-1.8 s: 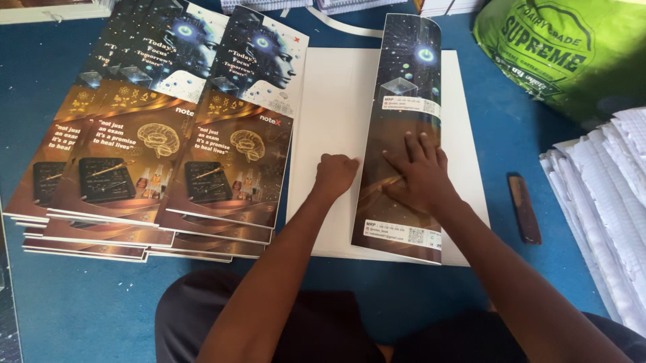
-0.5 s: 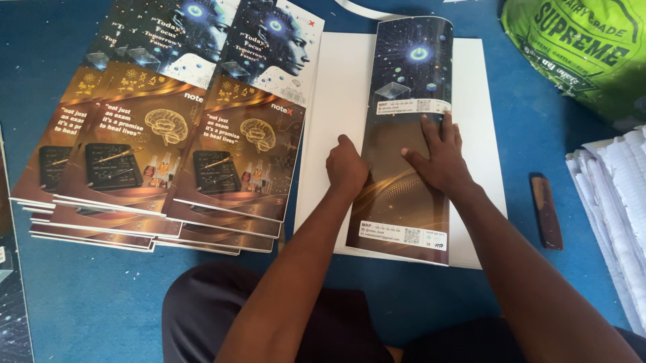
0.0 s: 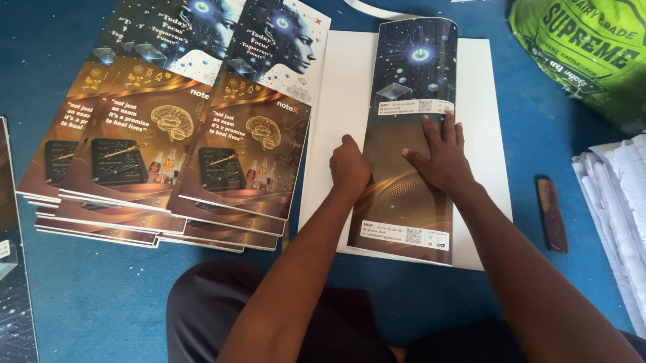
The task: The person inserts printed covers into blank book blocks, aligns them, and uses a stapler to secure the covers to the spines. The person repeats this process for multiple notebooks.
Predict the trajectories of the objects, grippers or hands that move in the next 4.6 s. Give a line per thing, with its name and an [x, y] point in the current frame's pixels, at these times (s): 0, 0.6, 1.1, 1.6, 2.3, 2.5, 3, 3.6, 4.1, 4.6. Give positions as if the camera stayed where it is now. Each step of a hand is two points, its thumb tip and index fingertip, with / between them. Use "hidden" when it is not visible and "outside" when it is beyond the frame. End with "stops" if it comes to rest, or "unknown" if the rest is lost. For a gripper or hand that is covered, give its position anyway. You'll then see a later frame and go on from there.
brown wooden creasing block: [552, 214] [552, 214] [552, 214] [552, 214] [552, 214] [552, 214] [552, 214] [552, 214] [568, 214] [508, 150]
left hand: [365, 160]/[353, 151] [365, 159]/[355, 150] [365, 159]/[356, 152] [365, 158]/[356, 145] [392, 163]/[381, 149] [392, 164]/[381, 147] [389, 179]/[386, 139] [389, 184]/[390, 136] stops
right hand: [404, 155]/[426, 117] [403, 156]/[426, 118] [403, 156]/[427, 119] [403, 157]/[426, 120] [401, 158]/[436, 117] [401, 160]/[439, 123] [402, 164]/[437, 131] [521, 182]/[519, 161] [543, 213]/[559, 205] [476, 168]/[467, 141]

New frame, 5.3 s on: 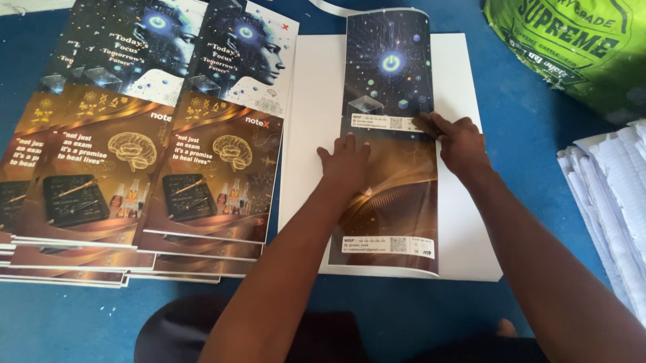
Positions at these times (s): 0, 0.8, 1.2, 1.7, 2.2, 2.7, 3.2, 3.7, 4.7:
printed notebook cover sheet: [390, 141] [390, 143] [389, 140] [387, 141] [387, 138] [388, 138] [385, 138] [385, 140] [377, 145]
brown wooden creasing block: [436, 131] [430, 47] [426, 31] [424, 51] [431, 104] [435, 166] [442, 229] [444, 262] [521, 189]
left hand: [368, 194]/[366, 144] [369, 194]/[366, 142] [367, 194]/[365, 141] [367, 190]/[365, 140] [370, 187]/[362, 136] [370, 186]/[364, 135] [368, 188]/[362, 136] [367, 188]/[362, 136] [351, 188]/[350, 151]
right hand: [444, 140]/[434, 114] [445, 75]/[443, 52] [439, 52]/[439, 34] [439, 74]/[430, 54] [442, 118]/[427, 98] [446, 174]/[431, 153] [446, 227]/[423, 209] [448, 257]/[424, 249] [502, 184]/[512, 178]

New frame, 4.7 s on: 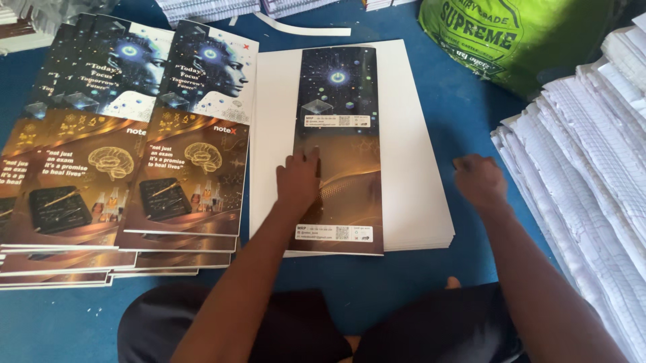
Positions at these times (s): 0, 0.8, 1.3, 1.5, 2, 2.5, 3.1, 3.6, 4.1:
printed notebook cover sheet: [338, 143] [329, 147] [296, 129] [285, 112] [225, 129] [202, 133] [193, 133] stops
printed notebook cover sheet: [404, 151] [404, 151] [404, 151] [404, 151] [404, 151] [336, 157] [339, 153] [351, 156] [368, 151]
brown wooden creasing block: [464, 169] [480, 194] stops
left hand: [318, 183]/[314, 150] [373, 225]/[357, 181] [329, 183]/[317, 151] [296, 172]/[281, 139] [190, 160]/[173, 124] [162, 187]/[156, 169] [230, 181]/[223, 169] [275, 189]/[263, 172] [304, 185]/[288, 166]
right hand: [451, 168]/[460, 162] [386, 180]/[375, 190] [378, 193]/[377, 194] [383, 198]/[391, 190] [411, 202]/[445, 192] [411, 204]/[447, 191] [435, 177]/[440, 169] [453, 174]/[456, 166] [448, 149]/[454, 143]

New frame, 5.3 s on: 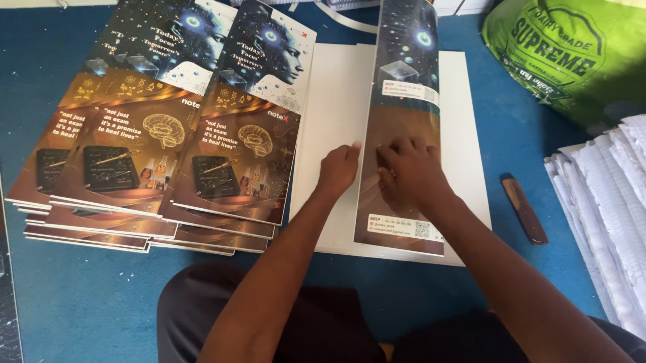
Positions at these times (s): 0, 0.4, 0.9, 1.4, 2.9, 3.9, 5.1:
printed notebook cover sheet: [404, 129] [392, 126] [393, 129] [389, 135] [389, 140] [392, 134] [394, 134]
left hand: [359, 144]/[354, 162] [367, 145]/[352, 158] [367, 149]/[349, 153] [357, 160]/[345, 154] [357, 153]/[354, 150] [381, 172]/[366, 144] [375, 167]/[372, 132]
right hand: [385, 175]/[381, 150] [384, 151]/[386, 128] [392, 139]/[413, 105] [385, 143]/[406, 108] [379, 148]/[400, 115] [416, 144]/[417, 134] [525, 215]/[536, 207]

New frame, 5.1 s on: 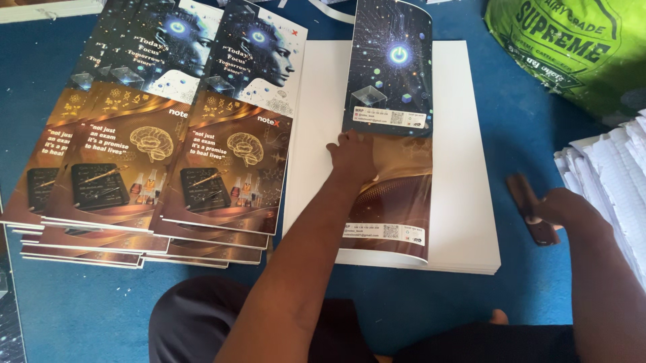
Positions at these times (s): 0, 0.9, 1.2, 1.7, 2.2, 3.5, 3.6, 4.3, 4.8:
brown wooden creasing block: [531, 209] [429, 153] [431, 134] [439, 97] [438, 70] [432, 69] [431, 77] [424, 144] [429, 174]
right hand: [530, 219]/[542, 210] [439, 170]/[431, 148] [440, 151]/[437, 126] [447, 116]/[449, 92] [446, 88]/[447, 64] [440, 82]/[440, 63] [442, 92]/[440, 72] [439, 156]/[433, 137] [447, 183]/[434, 166]

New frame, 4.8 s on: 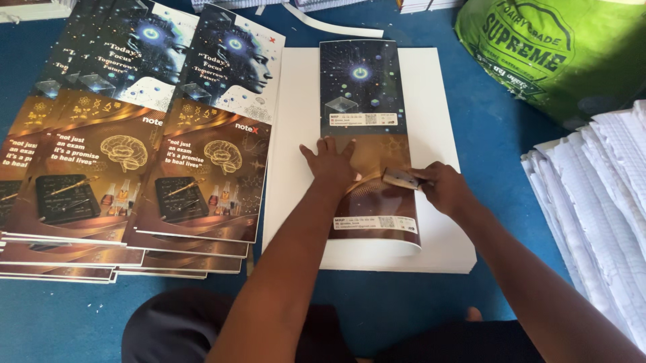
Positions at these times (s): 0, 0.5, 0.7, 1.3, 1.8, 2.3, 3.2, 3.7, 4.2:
printed notebook cover sheet: [365, 141] [367, 139] [366, 139] [364, 140] [363, 140] [340, 140] [331, 147] [312, 143] [239, 128]
brown wooden creasing block: [405, 178] [408, 211] [409, 221] [409, 244] [448, 195] [488, 206] [478, 191] [473, 183] [473, 183]
left hand: [358, 178]/[351, 140] [360, 178]/[354, 139] [358, 177]/[353, 139] [358, 178]/[352, 140] [351, 178]/[346, 143] [337, 176]/[331, 147] [377, 210]/[357, 169] [332, 188]/[325, 159] [213, 155]/[212, 133]
right hand: [422, 187]/[410, 171] [428, 218]/[410, 202] [428, 228]/[409, 214] [429, 246]/[408, 233] [458, 203]/[449, 183] [490, 189]/[496, 197] [453, 204]/[461, 194] [444, 206]/[460, 196] [440, 212]/[462, 196]

